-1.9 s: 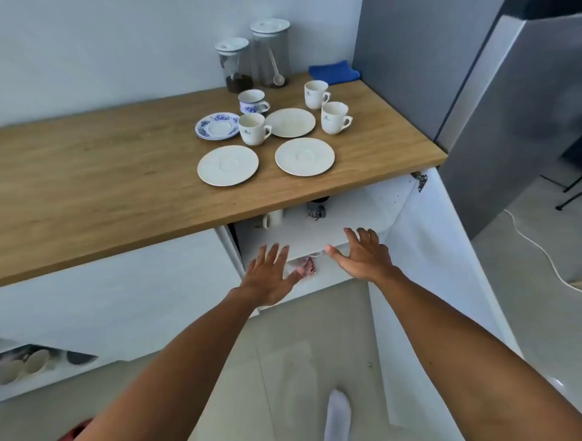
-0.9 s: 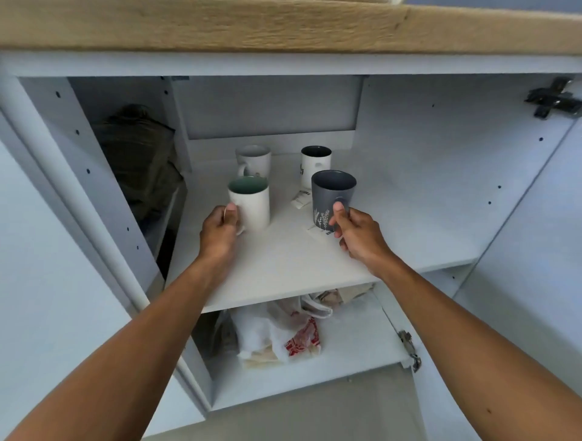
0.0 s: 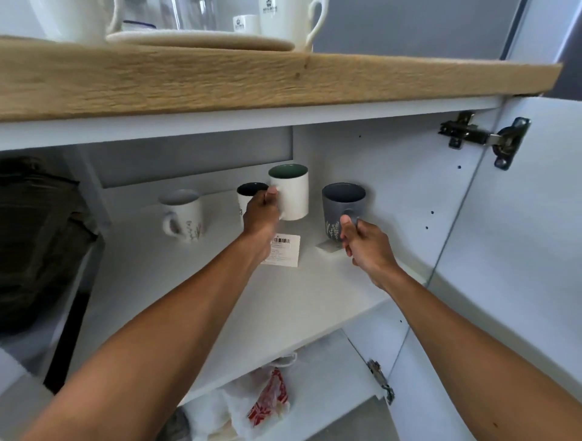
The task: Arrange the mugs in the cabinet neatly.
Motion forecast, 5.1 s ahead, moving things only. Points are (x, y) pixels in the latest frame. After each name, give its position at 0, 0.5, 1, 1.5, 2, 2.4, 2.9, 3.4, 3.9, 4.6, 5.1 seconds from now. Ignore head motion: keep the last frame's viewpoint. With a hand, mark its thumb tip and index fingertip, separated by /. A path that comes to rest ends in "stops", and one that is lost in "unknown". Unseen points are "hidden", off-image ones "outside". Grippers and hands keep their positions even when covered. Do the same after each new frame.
white mug with green interior: (289, 191) (301, 193) stops
dark gray mug: (344, 209) (334, 205) (335, 201) (334, 197) stops
white mug with plant print: (183, 215) (183, 215) (183, 215) (183, 215) (183, 215) (183, 215) (183, 215) (183, 215) (183, 215) (202, 220) (296, 216)
white mug with black interior: (251, 199) (251, 199) (251, 199) (251, 199) (251, 199) (251, 199) (251, 199) (251, 199) (252, 205) (271, 216) (364, 235)
left hand: (271, 187)/(280, 202) (286, 191)/(289, 203) (288, 191)/(290, 202) (288, 190)/(292, 198) (286, 199)/(289, 195) (293, 215)/(288, 199) (267, 266)/(255, 232) (183, 260)/(170, 241) (172, 213)/(171, 226) (184, 222)/(191, 236) (271, 219)/(278, 234)
right hand: (344, 214)/(345, 240) (332, 210)/(331, 232) (328, 207)/(328, 228) (313, 200)/(321, 225) (304, 215)/(322, 227) (309, 233)/(326, 224) (295, 281)/(318, 238) (247, 260)/(269, 222) (254, 212)/(255, 223) (280, 229)/(279, 244) (372, 255)/(365, 272)

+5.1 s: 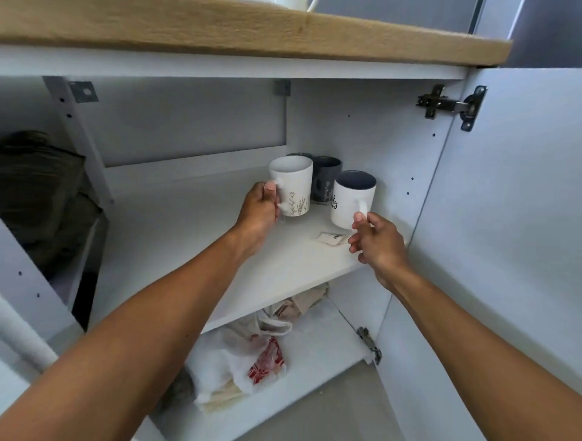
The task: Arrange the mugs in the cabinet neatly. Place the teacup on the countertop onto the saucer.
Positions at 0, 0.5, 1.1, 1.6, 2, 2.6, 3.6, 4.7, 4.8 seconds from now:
white mug with plant print: (292, 185) (331, 193) (335, 192) (338, 189) (338, 189) (338, 189) hidden hidden hidden
white mug with black interior: (353, 198) (372, 204) (366, 205) (365, 203) (365, 205) (365, 205) (365, 205) hidden hidden
left hand: (269, 183)/(276, 197) (313, 188)/(318, 202) (319, 186)/(323, 199) (316, 186)/(318, 198) (286, 217)/(276, 205) (262, 247)/(241, 213) unknown
right hand: (360, 212)/(353, 228) (377, 217)/(371, 233) (361, 213)/(362, 235) (347, 218)/(359, 235) (343, 242)/(375, 230) (350, 268)/(388, 232) unknown

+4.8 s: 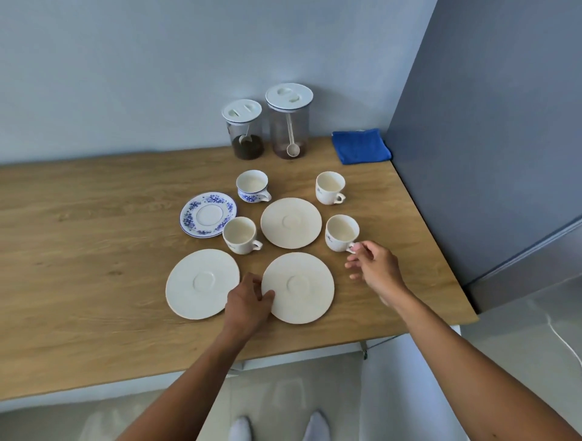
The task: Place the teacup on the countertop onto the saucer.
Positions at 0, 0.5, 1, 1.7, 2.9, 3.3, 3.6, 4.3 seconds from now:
white teacup with logo: (342, 233) (303, 268) (299, 277) stops
white teacup with logo: (240, 235) (240, 235) (240, 235) (240, 235) (224, 244) (205, 272) (207, 272) (213, 283)
left hand: (273, 292)/(263, 286) (270, 292)/(262, 286) (270, 291)/(262, 283) (245, 283)/(238, 280) (167, 289)/(165, 289) (166, 288)/(164, 289) (167, 289)/(165, 288) (158, 260)/(157, 264)
right hand: (356, 245)/(349, 251) (325, 278)/(317, 284) (319, 290)/(312, 295) (313, 271)/(321, 258) (232, 254)/(235, 255) (215, 277)/(218, 279) (212, 280)/(219, 280) (234, 237)/(244, 231)

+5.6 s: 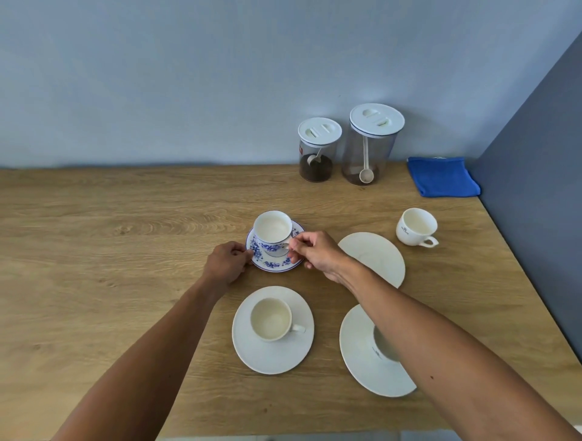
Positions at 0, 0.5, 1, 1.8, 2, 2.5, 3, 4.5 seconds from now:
white teacup with logo: (416, 227) (416, 227) (416, 227) (417, 226) (417, 227) (380, 246) (373, 252) (372, 250)
left hand: (253, 251)/(250, 253) (253, 251)/(250, 253) (237, 234)/(236, 240) (343, 249)/(337, 245) (340, 250)/(331, 250) (340, 251)/(332, 252) (342, 253)/(333, 254) (364, 364)/(359, 312)
right hand: (291, 241)/(288, 248) (293, 248)/(291, 255) (320, 237)/(325, 233) (437, 240)/(434, 241) (437, 239)/(431, 240) (406, 259)/(400, 262) (401, 266)/(398, 270) (414, 361)/(414, 313)

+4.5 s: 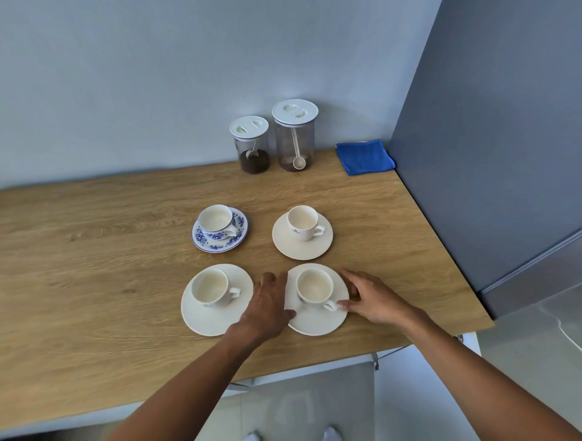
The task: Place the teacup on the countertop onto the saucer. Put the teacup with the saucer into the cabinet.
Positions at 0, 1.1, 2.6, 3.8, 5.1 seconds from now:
white teacup with logo: (315, 287) (316, 290) outside (308, 282) (311, 283)
white saucer: (315, 301) (315, 305) outside (309, 285) (312, 281)
left hand: (296, 313)/(289, 272) (295, 309)/(285, 274) outside/(292, 417) (301, 284)/(293, 264) (301, 275)/(289, 257)
right hand: (336, 303)/(337, 267) (333, 317)/(343, 272) outside/(348, 431) (317, 280)/(327, 263) (320, 275)/(329, 261)

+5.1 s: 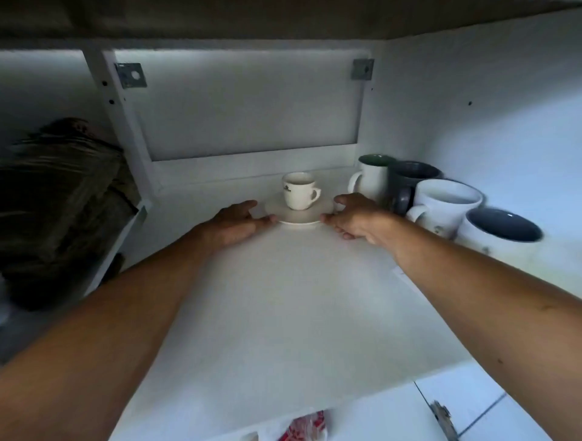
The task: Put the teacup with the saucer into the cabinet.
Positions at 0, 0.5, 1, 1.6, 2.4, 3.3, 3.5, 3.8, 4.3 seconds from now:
left hand: (279, 215)/(257, 201) (221, 369)/(200, 274) unknown
right hand: (316, 217)/(331, 200) (321, 423)/(346, 277) unknown

